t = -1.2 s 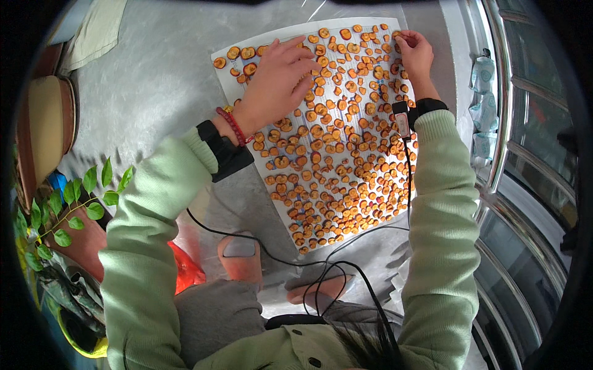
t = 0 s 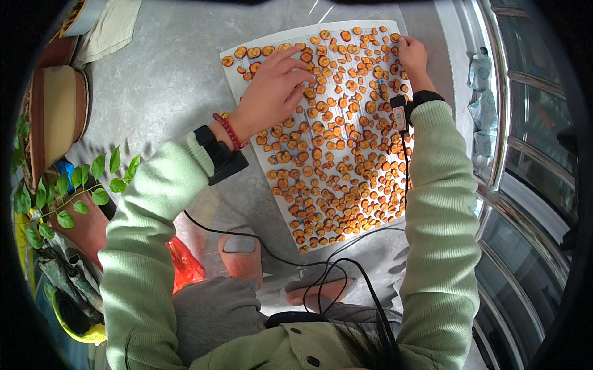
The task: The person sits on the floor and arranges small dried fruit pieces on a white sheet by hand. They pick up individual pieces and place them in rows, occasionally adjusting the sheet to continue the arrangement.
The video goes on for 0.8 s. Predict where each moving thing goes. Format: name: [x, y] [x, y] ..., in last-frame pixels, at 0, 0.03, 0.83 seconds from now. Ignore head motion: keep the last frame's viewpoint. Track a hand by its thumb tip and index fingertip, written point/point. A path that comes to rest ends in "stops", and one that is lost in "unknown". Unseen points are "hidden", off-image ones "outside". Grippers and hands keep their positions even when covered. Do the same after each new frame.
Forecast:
left hand: [299, 89]/[310, 79] [298, 88]/[309, 79] [331, 94]/[337, 88]
right hand: [399, 37]/[399, 38] [399, 37]/[399, 39] [418, 134]/[413, 132]

